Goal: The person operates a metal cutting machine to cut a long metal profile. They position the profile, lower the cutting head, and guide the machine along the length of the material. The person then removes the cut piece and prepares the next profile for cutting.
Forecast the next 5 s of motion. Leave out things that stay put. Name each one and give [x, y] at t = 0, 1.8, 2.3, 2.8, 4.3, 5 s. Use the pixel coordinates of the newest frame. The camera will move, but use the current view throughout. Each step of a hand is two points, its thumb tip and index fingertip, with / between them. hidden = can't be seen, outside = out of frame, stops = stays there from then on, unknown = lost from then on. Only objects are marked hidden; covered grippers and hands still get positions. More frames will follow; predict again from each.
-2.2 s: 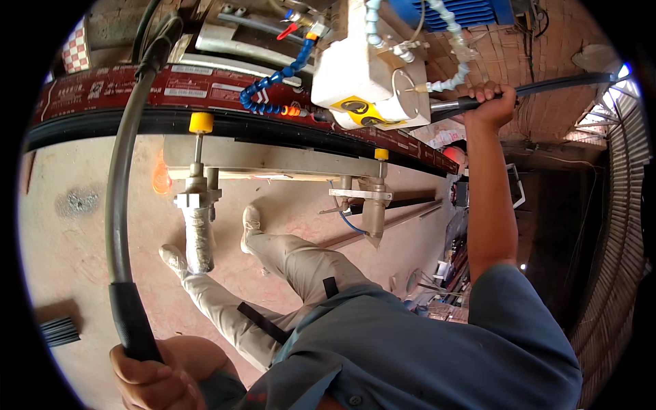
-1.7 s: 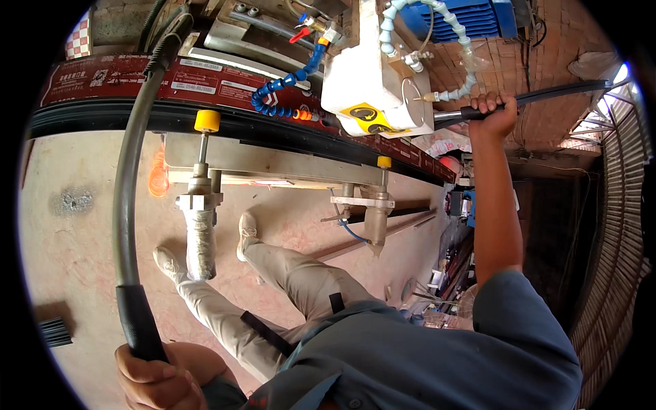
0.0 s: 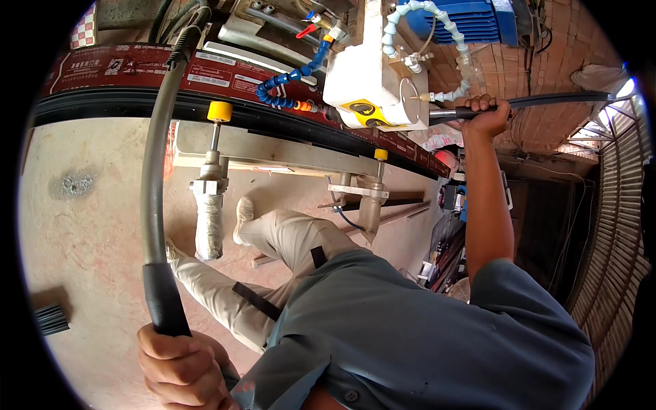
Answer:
milling machine head with blue motor and handle: [381, 74] [430, 80] [452, 84] [419, 72] [411, 70] [411, 70]
right hand: [496, 98]/[493, 104] [516, 99]/[511, 110] [533, 100]/[525, 109] [536, 107]/[531, 107] outside outside

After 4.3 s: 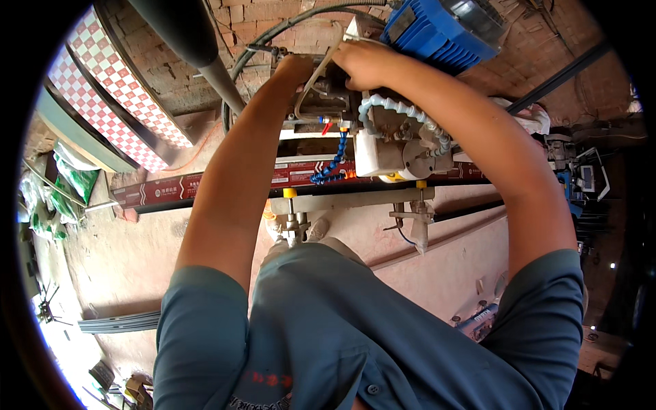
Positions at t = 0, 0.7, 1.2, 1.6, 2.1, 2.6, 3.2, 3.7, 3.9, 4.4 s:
left hand: [307, 64]/[307, 77] [309, 65]/[311, 75] [305, 65]/[306, 73] [303, 65]/[303, 72] [304, 63]/[300, 68] [305, 57]/[299, 62] [307, 50]/[297, 54] [310, 45]/[297, 50] [305, 50]/[296, 53] [309, 57]/[306, 60]
right hand: [350, 81]/[334, 56] [344, 73]/[337, 51] [340, 76]/[330, 56] [346, 72]/[337, 55] [346, 75]/[339, 56] [343, 76]/[334, 58] [341, 77]/[326, 58] [346, 70]/[332, 50] [342, 67]/[328, 48] [342, 73]/[323, 53]

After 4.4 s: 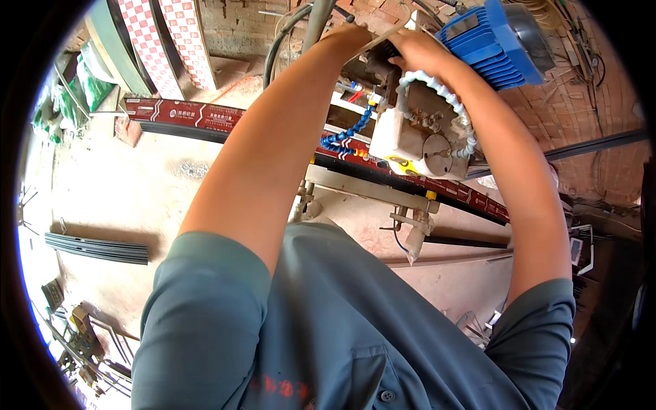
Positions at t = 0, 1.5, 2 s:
long metal feed lever with black grip: [320, 15] [309, 17] [309, 28]
right hand: [391, 55]/[380, 32] [551, 157]/[525, 143] [532, 134]/[528, 154]

